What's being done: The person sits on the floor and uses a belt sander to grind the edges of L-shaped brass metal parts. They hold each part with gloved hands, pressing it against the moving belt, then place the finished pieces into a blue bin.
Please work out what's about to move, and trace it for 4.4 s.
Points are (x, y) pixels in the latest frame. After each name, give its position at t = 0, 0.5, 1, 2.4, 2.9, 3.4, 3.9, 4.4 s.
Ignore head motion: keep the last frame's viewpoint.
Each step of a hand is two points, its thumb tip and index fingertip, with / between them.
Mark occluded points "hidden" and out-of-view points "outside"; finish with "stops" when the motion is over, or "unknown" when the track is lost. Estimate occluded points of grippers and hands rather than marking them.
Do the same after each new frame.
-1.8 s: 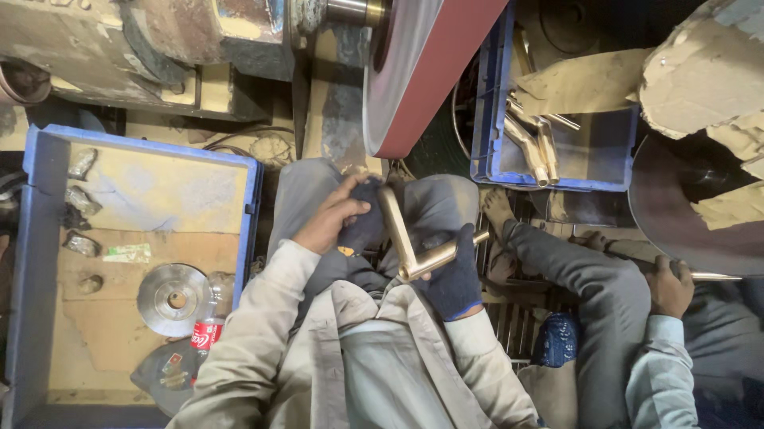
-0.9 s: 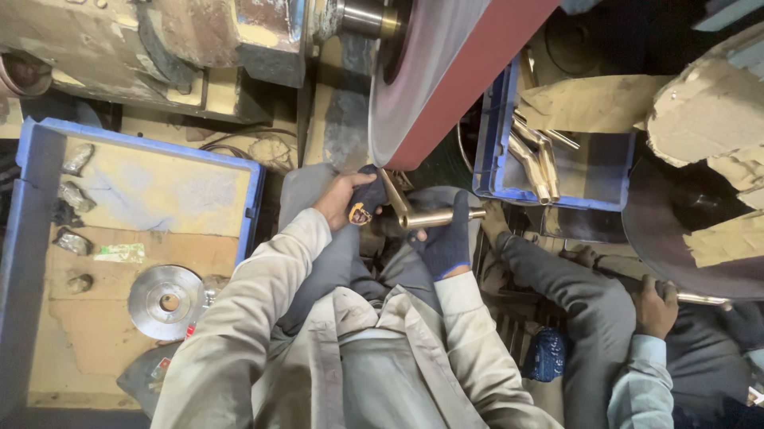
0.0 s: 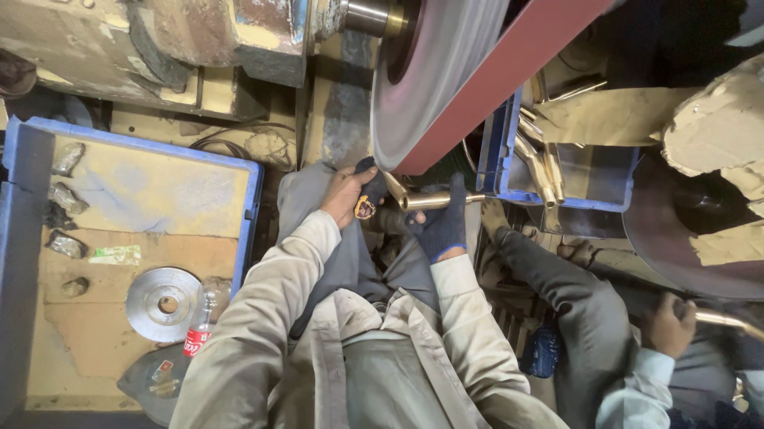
L-shaped brass part: (413, 200) (410, 194) (411, 217) (417, 234) (416, 201) (412, 191) (408, 184) (407, 183)
dark folded glove pad with orange logo: (371, 189) (369, 188) (363, 203) (376, 211) (377, 197) (374, 194) stops
left hand: (375, 168)/(375, 173) (370, 164)/(374, 170) (369, 185)/(374, 186) (380, 195)/(391, 195) (379, 176)/(386, 178) (375, 172)/(383, 174) (370, 167)/(381, 172) (370, 166)/(379, 173)
right hand: (461, 176)/(431, 190) (457, 171)/(425, 184) (454, 189)/(431, 201) (471, 228)/(439, 224) (456, 192)/(430, 194) (448, 181)/(427, 189) (442, 172)/(424, 180) (441, 170)/(419, 175)

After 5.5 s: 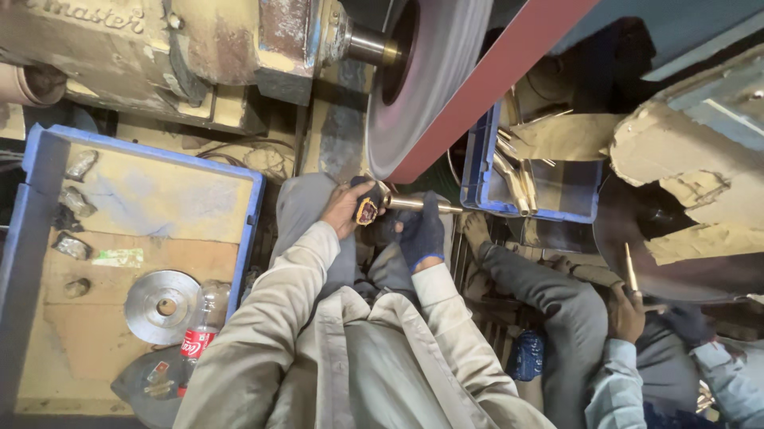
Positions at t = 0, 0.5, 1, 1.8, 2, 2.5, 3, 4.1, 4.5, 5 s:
L-shaped brass part: (402, 203) (413, 275) (420, 289) (413, 276) (406, 252) (402, 200) (401, 193) (390, 239) (375, 288) (353, 284)
dark folded glove pad with orange logo: (368, 201) (377, 250) (385, 257) (377, 248) (370, 238) (366, 207) (366, 203) (358, 249) (338, 280) (313, 278)
left hand: (371, 181)/(378, 186) (390, 241)/(395, 220) (400, 254)/(405, 208) (387, 237)/(396, 215) (379, 218)/(385, 216) (373, 185)/(381, 191) (370, 180)/(380, 185) (363, 224)/(372, 232) (350, 276)/(356, 252) (322, 272)/(326, 250)
right hand: (432, 196)/(413, 202) (454, 267)/(426, 272) (477, 285)/(438, 282) (464, 273)/(433, 274) (450, 246)/(425, 250) (432, 196)/(415, 200) (430, 186)/(401, 192) (425, 232)/(409, 233) (420, 279)/(393, 280) (392, 274)/(373, 278)

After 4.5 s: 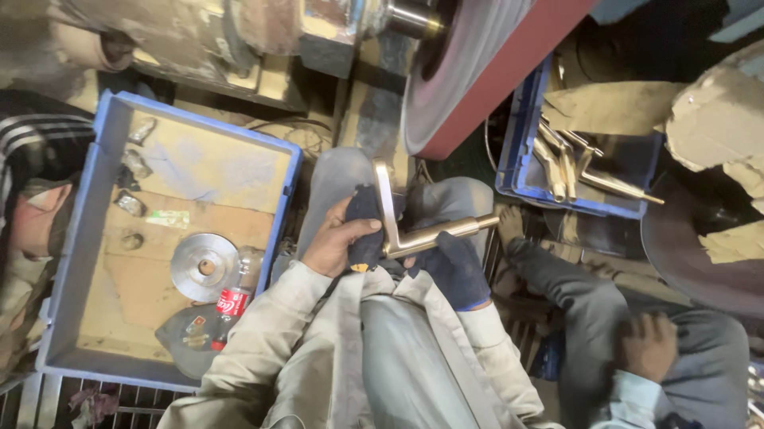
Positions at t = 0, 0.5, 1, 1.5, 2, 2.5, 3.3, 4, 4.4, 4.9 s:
L-shaped brass part: (400, 241) (380, 237) (301, 215) (258, 219) (220, 222) (248, 211) stops
L-shaped brass part: hidden hidden hidden hidden hidden hidden hidden hidden (631, 157) (606, 232)
dark folded glove pad with orange logo: (364, 229) (340, 227) (269, 207) (262, 219) (233, 219) (365, 203) (352, 181) (355, 184) (357, 184) (348, 199)
left hand: (376, 226)/(384, 204) (350, 221)/(356, 202) (288, 198)/(273, 184) (284, 215)/(271, 208) (262, 218)/(244, 215) (375, 200)/(368, 190) (365, 179)/(359, 168) (368, 185)/(361, 172) (370, 186)/(361, 174) (363, 204)/(351, 173)
right hand: (446, 237)/(419, 238) (418, 231)/(399, 235) (311, 206)/(317, 220) (289, 244)/(291, 225) (345, 220)/(333, 205) (496, 195)/(493, 186) (565, 79)/(568, 75) (604, 105)/(610, 100) (652, 132)/(657, 128) (640, 235)/(636, 226)

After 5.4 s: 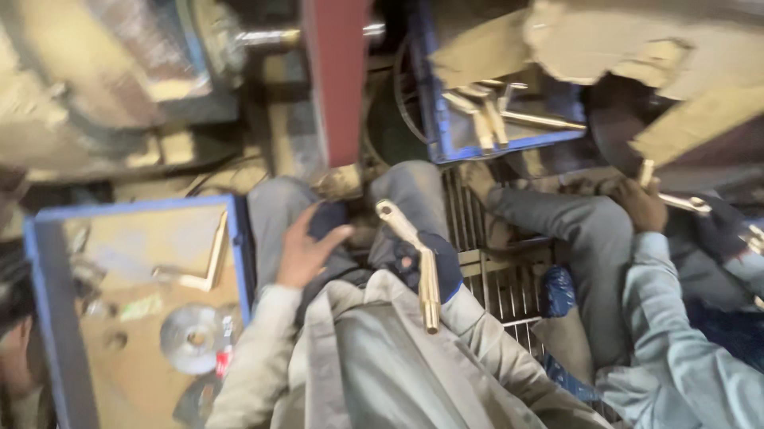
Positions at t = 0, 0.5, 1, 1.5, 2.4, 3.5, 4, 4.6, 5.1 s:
L-shaped brass part: (423, 253) (374, 249) (388, 240) (402, 228) (378, 171) (379, 168) (381, 168) (366, 165) (352, 168)
dark folded glove pad with orange logo: (327, 223) (308, 247) (314, 252) (323, 247) (323, 194) (321, 195) (329, 194) (327, 188) (321, 192)
left hand: (348, 229)/(334, 206) (320, 229)/(319, 225) (324, 229)/(326, 233) (329, 235)/(329, 212) (331, 180)/(335, 172) (328, 184)/(334, 176) (326, 176)/(333, 174) (321, 170)/(326, 171) (315, 173)/(320, 174)
right hand: (424, 232)/(404, 240) (381, 250)/(365, 238) (385, 245)/(384, 227) (405, 229)/(404, 210) (373, 161)/(372, 159) (375, 158)/(381, 163) (377, 153)/(377, 159) (361, 148)/(360, 150) (358, 140)/(352, 157)

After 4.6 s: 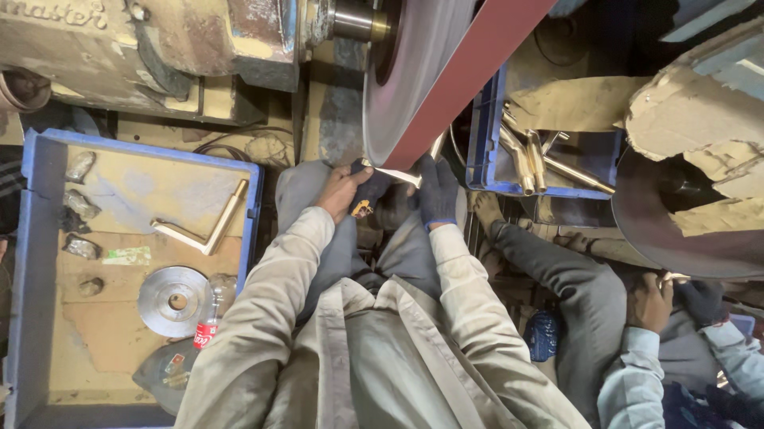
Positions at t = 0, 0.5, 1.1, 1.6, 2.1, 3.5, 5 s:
L-shaped brass part: (418, 178) (403, 177) (426, 189) (419, 185) (431, 183) (405, 177) (401, 180)
dark folded glove pad with orange logo: (370, 188) (364, 191) (359, 210) (354, 204) (368, 196) (353, 191) (357, 192)
left hand: (370, 170)/(373, 172) (364, 171)/(367, 173) (362, 199)/(371, 181) (357, 194)/(363, 172) (373, 184)/(379, 175) (353, 176)/(357, 167) (355, 173)/(360, 172)
right hand: (424, 161)/(418, 162) (421, 152)/(408, 166) (425, 191)/(437, 169) (420, 190)/(431, 174) (434, 189)/(445, 174) (414, 176)/(420, 157) (417, 167)/(416, 177)

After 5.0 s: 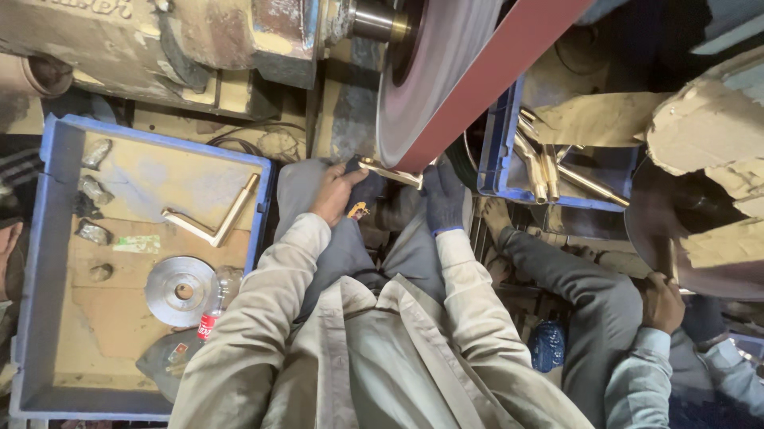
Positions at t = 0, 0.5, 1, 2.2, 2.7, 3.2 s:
L-shaped brass part: (411, 180) (415, 181) (423, 182) (418, 182) (416, 182) (429, 194)
dark folded glove pad with orange logo: (365, 191) (370, 190) (371, 192) (371, 189) (373, 191) (363, 213)
left hand: (364, 171)/(369, 170) (370, 171)/(374, 170) (371, 172)/(375, 173) (372, 171)/(376, 170) (373, 172)/(377, 172) (369, 195)/(373, 184)
right hand: (427, 168)/(425, 177) (434, 168)/(429, 163) (436, 170)/(430, 172) (435, 168)/(427, 170) (434, 162)/(428, 168) (440, 192)/(442, 171)

